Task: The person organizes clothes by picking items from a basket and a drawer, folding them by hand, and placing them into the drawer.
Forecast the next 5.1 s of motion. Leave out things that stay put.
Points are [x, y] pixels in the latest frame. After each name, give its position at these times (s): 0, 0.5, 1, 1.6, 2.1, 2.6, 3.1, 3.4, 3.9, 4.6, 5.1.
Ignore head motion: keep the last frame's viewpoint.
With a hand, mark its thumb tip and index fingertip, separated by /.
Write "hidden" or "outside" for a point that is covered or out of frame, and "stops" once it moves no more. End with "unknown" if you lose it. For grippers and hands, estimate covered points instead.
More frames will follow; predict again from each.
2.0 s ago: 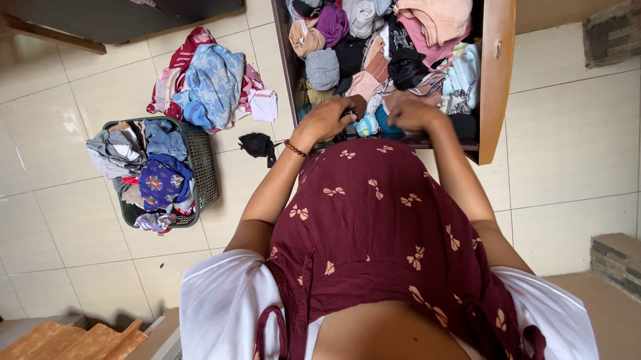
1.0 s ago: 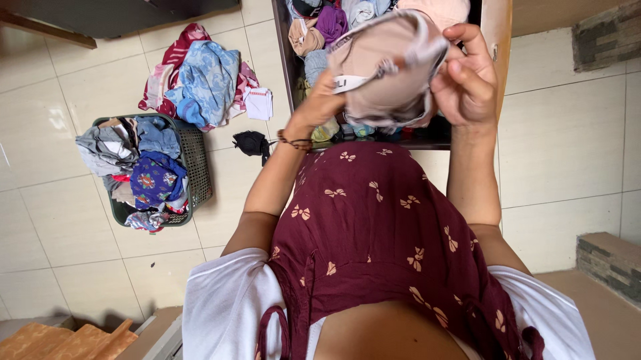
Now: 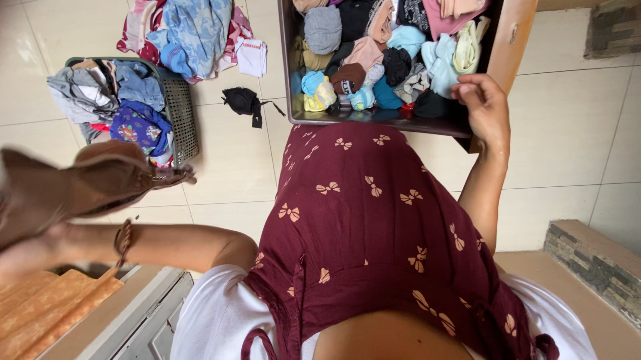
beige bra: [80, 185] [235, 115] [281, 106] stops
gray patterned sock: [411, 87] [420, 86] [435, 94] [396, 91] [391, 83] [390, 95] [387, 90] [399, 96] [400, 91] [375, 99] [375, 76]
gray patterned sock: hidden hidden hidden hidden hidden hidden hidden hidden hidden [392, 86] [398, 68]
left hand: [10, 156]/outside [176, 112]/[165, 101] [289, 105]/[288, 90] [371, 93]/[374, 85] [376, 97]/[373, 74] [369, 82]/[369, 87] [382, 93]/[383, 76] [386, 87]/[389, 85] [383, 77]/[394, 74] [379, 70]/[391, 67] [356, 55]/[367, 43]
right hand: [462, 87]/[459, 81] [426, 99]/[423, 84] [466, 106]/[466, 101] [442, 98]/[441, 85] [419, 97]/[417, 89] [399, 98]/[404, 91] [407, 89]/[405, 86] [423, 86]/[418, 87] [419, 79]/[415, 79] [401, 74]/[399, 73] [409, 83]/[424, 55]

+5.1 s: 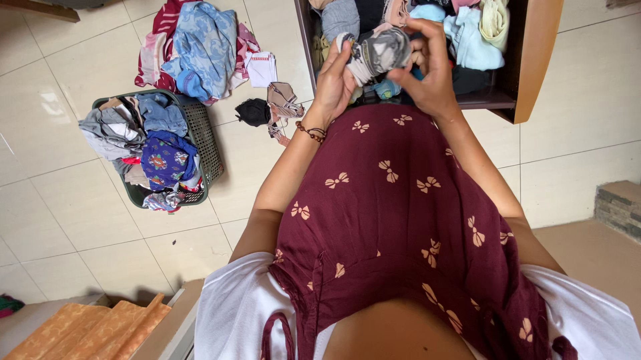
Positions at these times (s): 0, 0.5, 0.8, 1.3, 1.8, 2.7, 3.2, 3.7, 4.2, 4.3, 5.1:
gray patterned sock: [363, 62] [357, 68] [385, 167] [404, 329] [345, 120] [359, 100] [363, 102] [363, 102] [362, 103] [365, 102] [357, 117]
gray patterned sock: [387, 50] [455, 54] [447, 65] [451, 68] [438, 78] [418, 72] [393, 68] [399, 72] [399, 70] [398, 68] [399, 82]
left hand: [343, 44]/[353, 29] [327, 56]/[333, 34] [336, 131]/[360, 143] [337, 245]/[371, 222] [390, 89]/[371, 61] [400, 82]/[391, 70] [372, 57]/[387, 49] [389, 68]/[393, 57] [385, 55]/[399, 52] [380, 55]/[398, 53] [357, 96]/[385, 82]
right hand: [398, 63]/[410, 32] [464, 47]/[456, 35] [462, 56]/[456, 43] [461, 62]/[457, 46] [449, 67]/[459, 55] [433, 64]/[434, 67] [409, 77]/[410, 64] [417, 72]/[404, 63] [426, 54]/[404, 50] [428, 44]/[410, 44] [372, 54]/[370, 64]

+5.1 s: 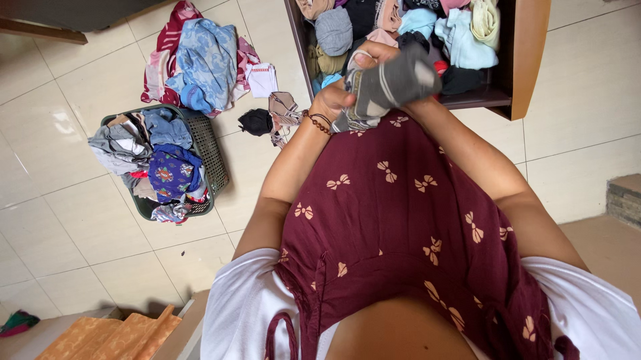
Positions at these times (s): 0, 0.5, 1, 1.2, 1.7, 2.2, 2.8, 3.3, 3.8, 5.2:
gray patterned sock: [353, 119] [343, 115] [349, 95] [347, 94] [356, 90] [350, 84] [356, 73] [372, 69] [405, 47] [402, 55]
gray patterned sock: [393, 83] [383, 63] [432, 43] [432, 43] [418, 42] [417, 45] [454, 83] [402, 96] [435, 75] [413, 87]
left hand: [352, 99]/[380, 84] [339, 69]/[370, 69] [362, 55]/[364, 61] [355, 49]/[358, 57] [361, 51]/[362, 46] [347, 49]/[356, 43] [356, 60]/[353, 30] [345, 35]/[344, 32] [352, 41]/[361, 49] [381, 74]/[383, 53]
right hand: [365, 57]/[363, 67] [409, 41]/[415, 34] [519, 7]/[501, 25] [530, 6]/[500, 20] [503, 21]/[472, 26] [503, 21]/[475, 13] [504, 21]/[481, 37] [390, 72]/[388, 85] [438, 42]/[428, 61] [419, 50]/[419, 43]

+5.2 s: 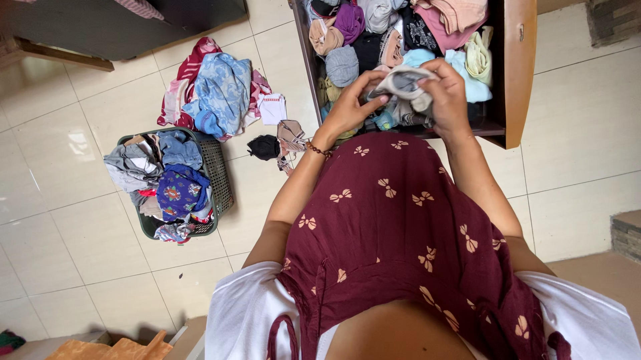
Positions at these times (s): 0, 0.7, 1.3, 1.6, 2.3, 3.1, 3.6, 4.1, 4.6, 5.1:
gray patterned sock: [403, 84] [404, 90] [402, 100] [403, 99] [395, 90] [416, 96] [391, 109] [399, 83] [350, 104] [385, 96]
gray patterned sock: [413, 112] [416, 118] [414, 124] [416, 124] [432, 120] [423, 125] [423, 133] [421, 121] [448, 94] [400, 94]
left hand: [384, 100]/[386, 81] [372, 94]/[366, 88] [381, 101]/[390, 88] [379, 95]/[383, 90] [340, 71]/[344, 69] [385, 115]/[383, 103] [365, 88]/[368, 83] [334, 72]/[350, 67] [370, 86]/[365, 66] [401, 91]/[400, 84]
right hand: [418, 79]/[418, 74] [416, 91]/[409, 83] [405, 101]/[400, 96] [412, 94]/[401, 87] [437, 79]/[428, 80] [434, 83]/[423, 88] [403, 111]/[398, 117] [436, 77]/[424, 82] [509, 51]/[487, 41] [415, 79]/[418, 57]

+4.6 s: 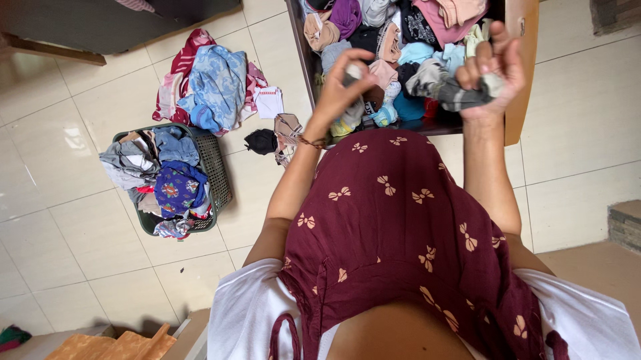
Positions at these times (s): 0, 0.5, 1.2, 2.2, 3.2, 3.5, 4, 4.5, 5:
gray patterned sock: [350, 98] [385, 90] [392, 64] [393, 87] [370, 98] [370, 96] [391, 111] [394, 113] [366, 101]
gray patterned sock: [451, 88] [402, 88] [413, 64] [407, 91] [399, 97] [390, 97] [401, 112] [399, 108] [404, 94]
left hand: [371, 80]/[366, 59] [402, 85]/[401, 78] [389, 82]/[389, 63] [399, 127]/[393, 54] [364, 74]/[378, 86] [357, 72]/[367, 83] [388, 127]/[392, 117] [376, 137]/[408, 128] [376, 90]/[384, 77]
right hand: [514, 43]/[493, 33] [417, 73]/[421, 50] [386, 91]/[382, 87] [419, 68]/[430, 64] [409, 90]/[402, 90] [385, 121]/[383, 112] [398, 81]/[392, 84] [394, 81]/[390, 88] [413, 78]/[408, 75]

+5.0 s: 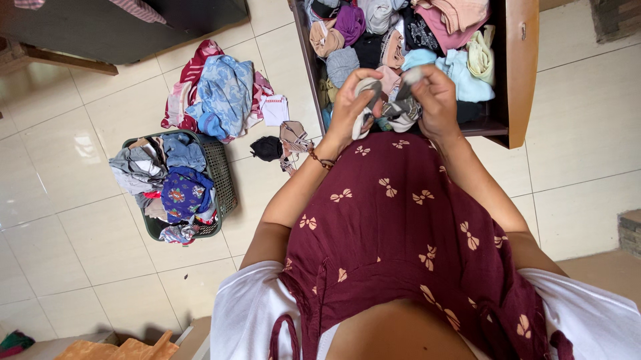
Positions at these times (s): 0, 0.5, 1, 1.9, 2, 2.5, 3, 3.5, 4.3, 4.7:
gray patterned sock: [368, 105] [374, 119] [382, 110] [381, 84] [378, 88] [383, 85] [381, 107] [382, 107] [394, 100] [476, 54]
gray patterned sock: [405, 98] [392, 123] [394, 112] [394, 68] [393, 71] [399, 74] [401, 74] [388, 89] [394, 100] [476, 54]
left hand: [377, 94]/[385, 82] [380, 99]/[388, 104] [390, 113]/[385, 88] [366, 90]/[362, 90] [374, 98]/[363, 92] [375, 102]/[364, 94] [377, 96]/[370, 92] [375, 110]/[378, 85] [347, 100]/[352, 90] [282, 99]/[282, 94]
right hand: [413, 82]/[408, 79] [379, 124]/[376, 114] [381, 104]/[389, 89] [388, 97]/[389, 92] [387, 98]/[390, 94] [379, 103]/[380, 80] [377, 93]/[382, 80] [378, 105]/[373, 92] [405, 83]/[400, 78] [475, 57]/[493, 46]

